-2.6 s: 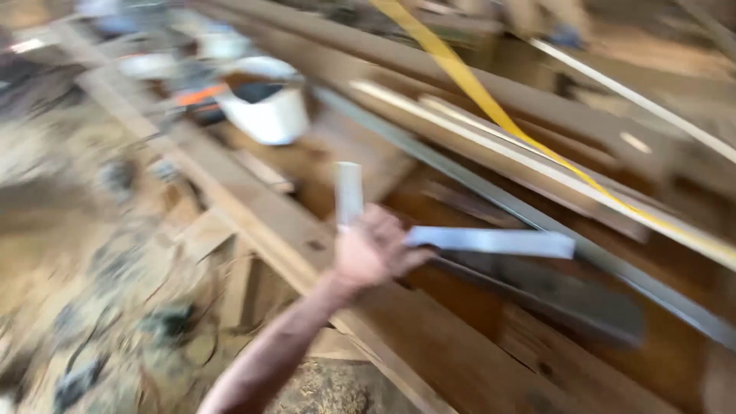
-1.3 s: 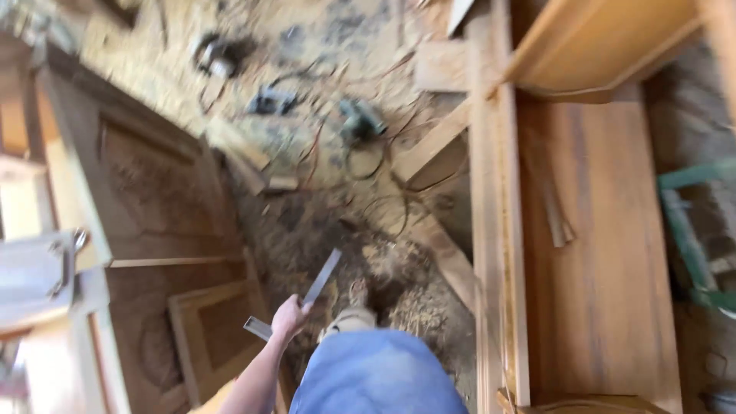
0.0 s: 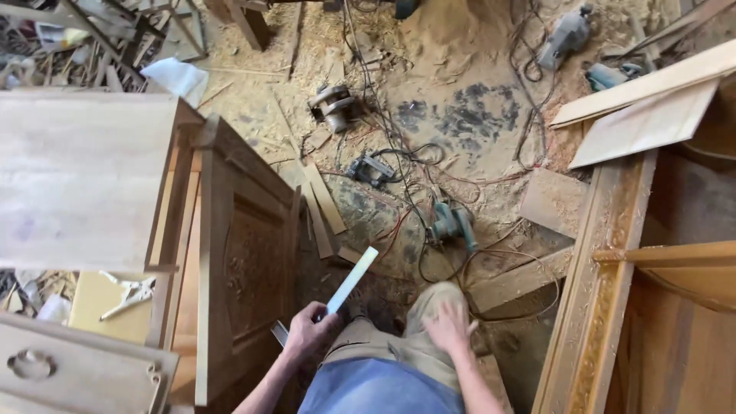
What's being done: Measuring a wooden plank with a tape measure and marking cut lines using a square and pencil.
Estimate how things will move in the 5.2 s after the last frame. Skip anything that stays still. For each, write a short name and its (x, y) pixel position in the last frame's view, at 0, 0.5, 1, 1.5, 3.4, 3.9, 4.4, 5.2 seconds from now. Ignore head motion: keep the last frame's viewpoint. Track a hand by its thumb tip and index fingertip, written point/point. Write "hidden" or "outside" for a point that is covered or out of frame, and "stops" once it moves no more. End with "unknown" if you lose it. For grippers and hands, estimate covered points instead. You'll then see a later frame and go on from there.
steel try square: (345, 290) (418, 182) (471, 104) outside hidden outside outside outside
right hand: (423, 320)/(438, 307) (432, 244)/(437, 236) (501, 119)/(485, 125) outside/(570, 6) unknown

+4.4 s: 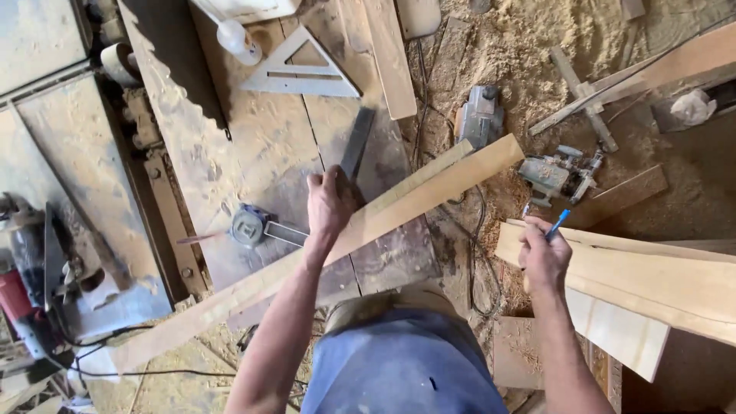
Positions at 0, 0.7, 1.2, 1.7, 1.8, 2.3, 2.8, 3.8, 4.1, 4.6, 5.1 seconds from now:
steel try square: (351, 163) (311, 331) (402, 272) (387, 305) (392, 312) (368, 352) outside outside (376, 394) (362, 225) (324, 152)
blue pen: (554, 228) (384, 185) (511, 112) (485, 190) (470, 190) (396, 234) (331, 329) (327, 335) (412, 214) (464, 143) (501, 143)
long wooden plank: (328, 250) (328, 250) (321, 248) (300, 280) (300, 283) (299, 291) (324, 358) (327, 361) (310, 294) (315, 271) (337, 255)
thin wooden strip: (374, 208) (338, 225) (344, 198) (344, 198) (344, 198) (344, 198) (344, 198) (344, 198) (344, 198) (344, 198) (380, 196)
left hand: (346, 195)/(336, 173) (324, 354)/(317, 349) (406, 289)/(388, 277) (400, 317)/(380, 309) (404, 324)/(384, 318) (372, 333)/(357, 333) (314, 376)/(319, 386) (318, 389)/(320, 401) outside/(335, 385) (372, 217)/(355, 221) (369, 182)/(353, 157)
right hand: (526, 231)/(525, 221) (383, 197)/(383, 185) (487, 127)/(488, 118) (475, 211)/(478, 197) (459, 207)/(461, 194) (424, 271)/(396, 233) (338, 373)/(311, 387) (338, 371)/(327, 392) (427, 239)/(391, 244) (460, 164)/(457, 150) (497, 142)/(487, 128)

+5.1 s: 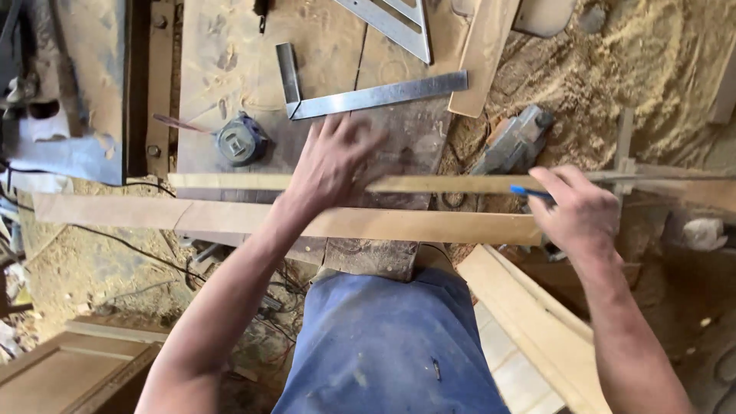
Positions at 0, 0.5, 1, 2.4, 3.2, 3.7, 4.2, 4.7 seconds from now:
blue pen: (532, 193) (510, 246) (548, 250) hidden (554, 244) (549, 250) (543, 254) (564, 274)
long wooden plank: (311, 221) (313, 219) (332, 221) (322, 216) (327, 218) (369, 221) (389, 220) (388, 220)
thin wooden strip: (385, 183) (348, 230) (368, 232) (370, 232) (363, 236) (413, 240) (439, 239) (410, 241)
left hand: (382, 164)/(380, 127) (303, 230)/(304, 217) (302, 233)/(309, 223) (294, 234)/(296, 224) (298, 232)/(318, 218) (343, 228)/(382, 236) (329, 222)/(375, 236) (344, 230)/(381, 243)
right hand: (529, 190)/(529, 171) (499, 251)/(513, 227) (528, 249)/(538, 229) (535, 241)/(542, 226) (533, 241)/(547, 226) (528, 241)/(546, 230) (526, 246)/(540, 236) (538, 262)/(529, 260)

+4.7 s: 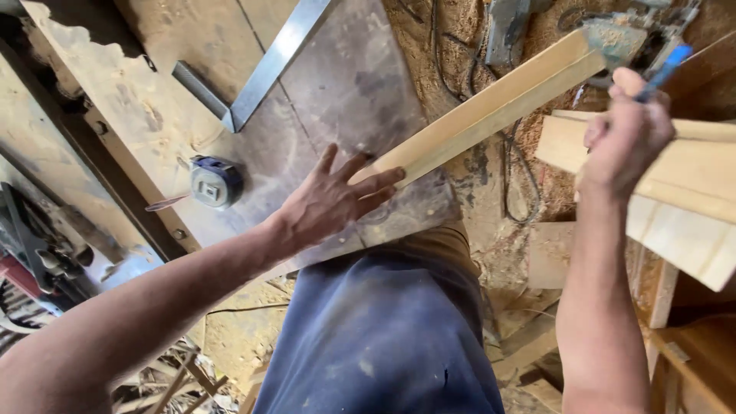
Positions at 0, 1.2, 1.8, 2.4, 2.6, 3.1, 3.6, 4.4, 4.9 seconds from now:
blue pen: (659, 76) hidden (293, 289) (371, 251) (336, 274) (364, 262) (361, 261) (273, 306) (463, 205)
thin wooden strip: (408, 174) (394, 179) stops
left hand: (354, 203)/(398, 192) (374, 193)/(409, 188) (364, 202)/(401, 195) (364, 205)/(403, 191) (364, 203)/(402, 191) (367, 202)/(403, 190) (368, 202)/(402, 190) (367, 200)/(404, 188) (355, 196)/(394, 194)
right hand: (609, 87)/(594, 93) (292, 256)/(287, 264) (301, 280)/(288, 267) (354, 244)/(353, 233) (332, 251)/(334, 240) (347, 248)/(348, 237) (345, 245)/(345, 237) (271, 291)/(265, 278) (433, 197)/(428, 186)

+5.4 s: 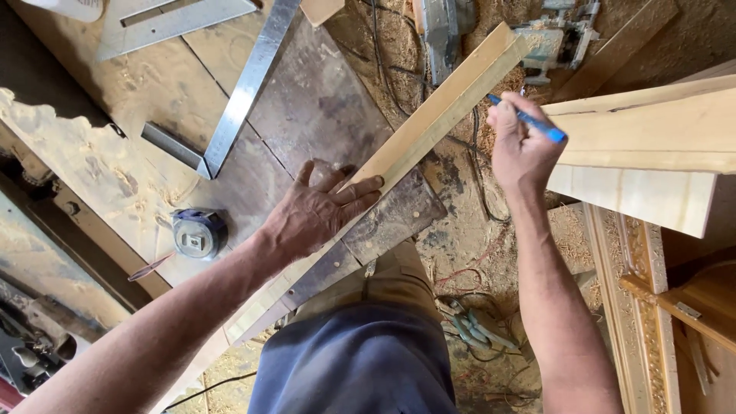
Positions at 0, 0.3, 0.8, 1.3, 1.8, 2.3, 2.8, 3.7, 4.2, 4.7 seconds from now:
blue pen: (526, 118) (543, 92) (543, 78) (529, 74) (529, 76) (526, 82) (519, 91) (540, 96) (494, 144) (522, 122)
thin wooden strip: (374, 195) (374, 195) (383, 190) (384, 185) (381, 184) (383, 182) (397, 165) (390, 181) stops
left hand: (336, 215)/(381, 194) (336, 214)/(380, 194) (342, 211)/(376, 190) (345, 210)/(376, 190) (341, 210)/(376, 190) (351, 207)/(378, 191) (349, 196)/(396, 171) (356, 195)/(395, 172) stops
right hand: (503, 105)/(500, 95) (524, 80)/(521, 71) (543, 48)/(538, 43) (501, 65)/(517, 50) (503, 63)/(517, 53) (502, 65)/(514, 56) (506, 63)/(518, 45) (515, 81)/(508, 86) (478, 122)/(467, 124) (503, 105)/(498, 102)

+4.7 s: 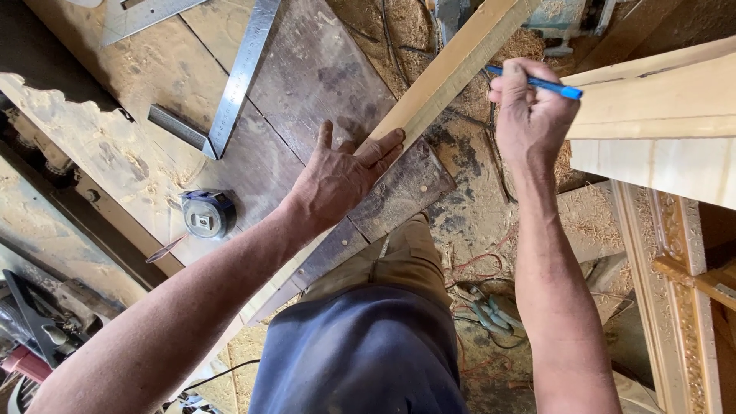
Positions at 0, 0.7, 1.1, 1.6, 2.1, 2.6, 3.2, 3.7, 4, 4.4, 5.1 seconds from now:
blue pen: (534, 82) (540, 74) (506, 117) (417, 201) (393, 231) (377, 247) (308, 314) (344, 265) (437, 182) (584, 57) outside
thin wooden strip: (397, 152) (397, 152) (397, 152) (397, 152) (397, 152) (397, 152) (397, 152) (397, 152) (397, 152) (399, 145) (344, 156)
left hand: (361, 171)/(400, 144) (357, 173)/(400, 144) (362, 177)/(401, 150) (359, 174)/(407, 150) (355, 177)/(404, 147) (369, 168)/(409, 146) (379, 166)/(410, 144) (380, 170)/(411, 144) (371, 173)/(410, 146) (369, 165)/(408, 138) (338, 194)/(333, 175)
right hand: (512, 64)/(507, 63) (517, 56)/(510, 57) (479, 97)/(472, 98) (410, 176)/(404, 174) (368, 218)/(365, 213) (342, 245)/(341, 238) (304, 309)/(311, 315) (321, 266)/(332, 277) (402, 180)/(398, 188) (547, 37)/(540, 30) outside

